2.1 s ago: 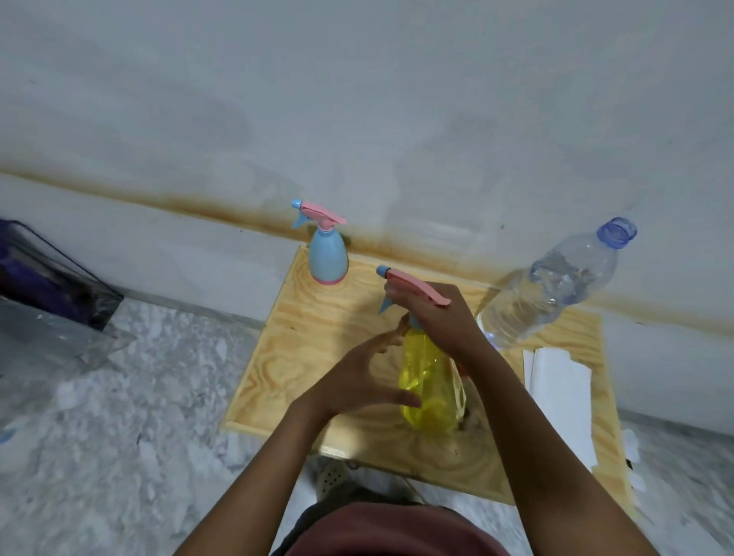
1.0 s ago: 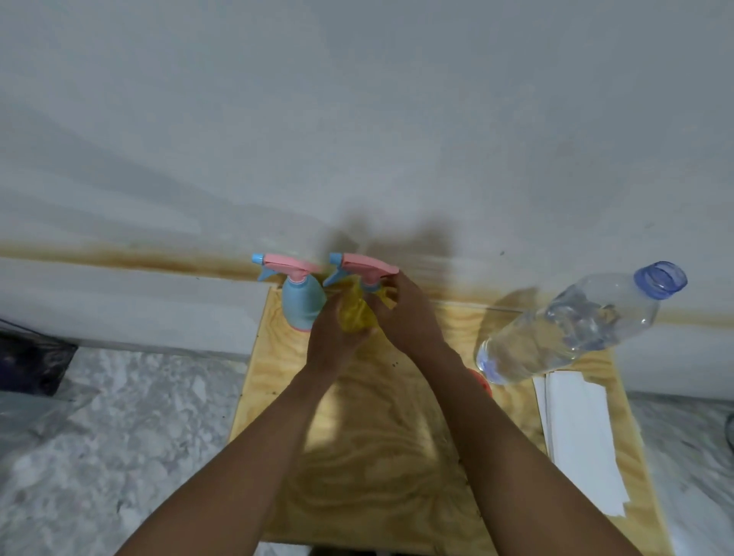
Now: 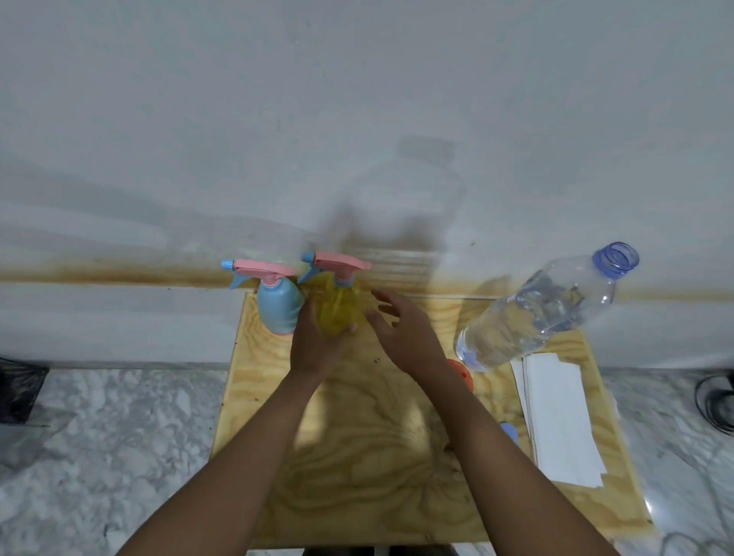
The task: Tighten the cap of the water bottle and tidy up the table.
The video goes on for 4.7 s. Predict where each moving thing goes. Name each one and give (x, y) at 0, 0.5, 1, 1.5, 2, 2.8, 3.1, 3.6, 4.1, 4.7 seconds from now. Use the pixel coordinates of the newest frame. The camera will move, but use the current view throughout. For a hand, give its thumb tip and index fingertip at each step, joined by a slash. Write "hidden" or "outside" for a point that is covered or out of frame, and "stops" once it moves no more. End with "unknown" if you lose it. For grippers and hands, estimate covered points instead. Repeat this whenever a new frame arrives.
clear plastic water bottle: (541, 310) (541, 310) (544, 314) (560, 325) (562, 329) (560, 333) (562, 334) (565, 338) (566, 336) (571, 337)
blue bottle cap: (508, 432) (508, 432) (509, 434) (572, 386) (678, 257) (650, 263) (639, 260) (650, 265) (647, 263) (656, 266)
left hand: (357, 322)/(326, 294) (526, 355)/(481, 302) (588, 310)/(537, 256) (629, 293)/(573, 252) (626, 290)/(581, 248) (620, 290)/(582, 251) (619, 290)/(586, 257) (628, 293)/(589, 250) (608, 298)/(599, 263) (626, 296)/(598, 248)
right hand: (367, 309)/(371, 287) (513, 414)/(511, 398) (508, 440)/(504, 411) (560, 394)/(559, 376) (661, 263)/(639, 231) (625, 268)/(608, 224) (608, 262)/(593, 232) (618, 270)/(600, 229) (604, 264)/(596, 234) (621, 264)/(608, 234)

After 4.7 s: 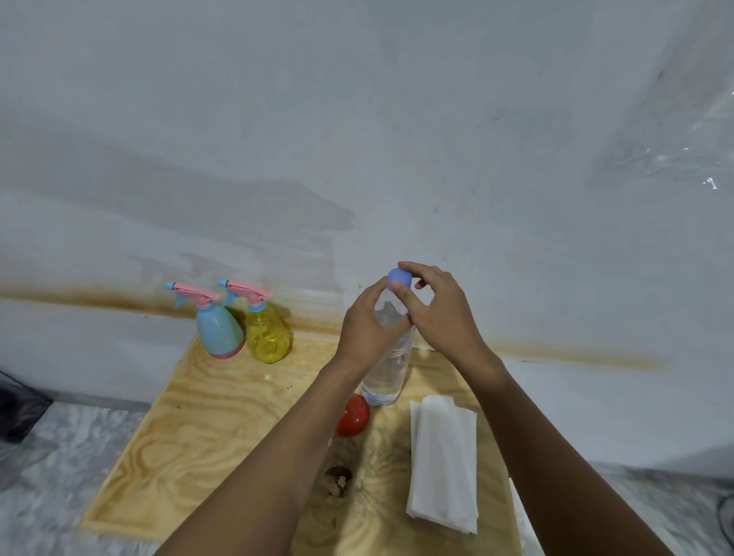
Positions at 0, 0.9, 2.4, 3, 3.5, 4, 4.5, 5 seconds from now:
clear plastic water bottle: (390, 346) (389, 331) (362, 297) stops
blue bottle cap: (400, 277) (399, 279) (365, 243) stops
red funnel: (353, 415) (350, 405) (320, 348) stops
white paper towel sheet: (444, 462) (444, 462) (444, 462) (444, 462) (444, 462) (470, 435) (470, 426) (495, 419)
left hand: (418, 311)/(403, 277) (354, 402)/(339, 392) (324, 343)/(313, 338) (393, 470)/(380, 435) (399, 477)/(382, 437) stops
right hand: (394, 281)/(397, 263) (369, 357)/(400, 328) (342, 305)/(375, 292) (453, 446)/(450, 444) (465, 466)/(470, 463) (463, 456)/(462, 450) (479, 428)/(477, 423) (505, 408)/(500, 404)

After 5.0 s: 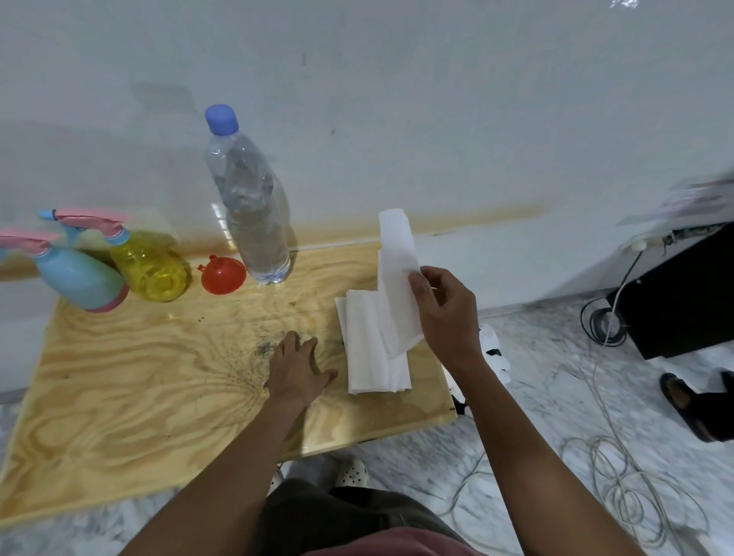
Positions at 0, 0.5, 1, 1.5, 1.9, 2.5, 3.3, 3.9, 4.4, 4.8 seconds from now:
white paper towel sheet: (400, 281) (347, 310) (242, 344) (178, 351) (159, 334) (154, 360) (153, 351) (143, 333) (140, 361) (161, 338)
left hand: (337, 369)/(313, 338) (335, 348)/(318, 288) (233, 344)/(231, 328) (128, 383)/(94, 368) (115, 415)/(69, 369) stops
right hand: (416, 275)/(412, 273) (356, 291)/(354, 281) (245, 320)/(241, 325) (177, 334)/(178, 321) (155, 324)/(153, 313) (142, 382)/(148, 370) (151, 369)/(149, 363) (140, 349)/(123, 336) (143, 388)/(127, 374) (171, 357)/(148, 340)

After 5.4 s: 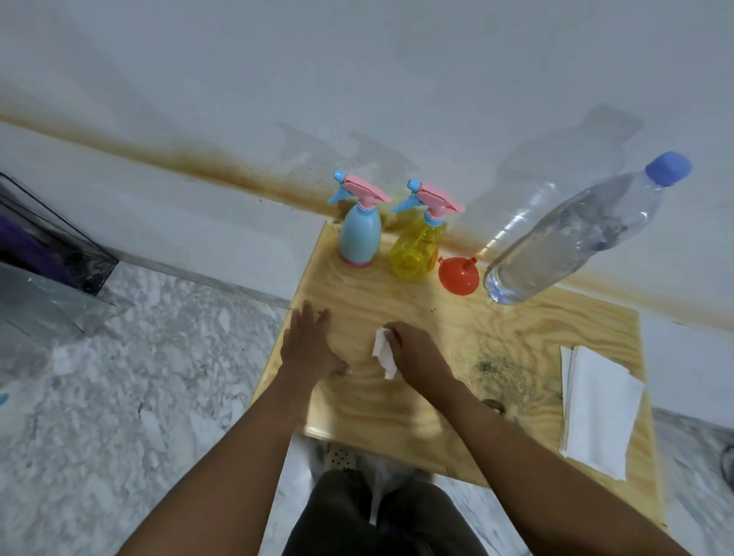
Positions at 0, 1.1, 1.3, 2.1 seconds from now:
white paper towel sheet: (385, 351) (691, 443) (699, 453) outside
left hand: (351, 370)/(324, 307) (630, 437)/(605, 389) (623, 436)/(598, 391) (612, 433)/(589, 389)
right hand: (392, 329)/(384, 332) (697, 443)/(695, 416) (709, 454)/(706, 429) outside

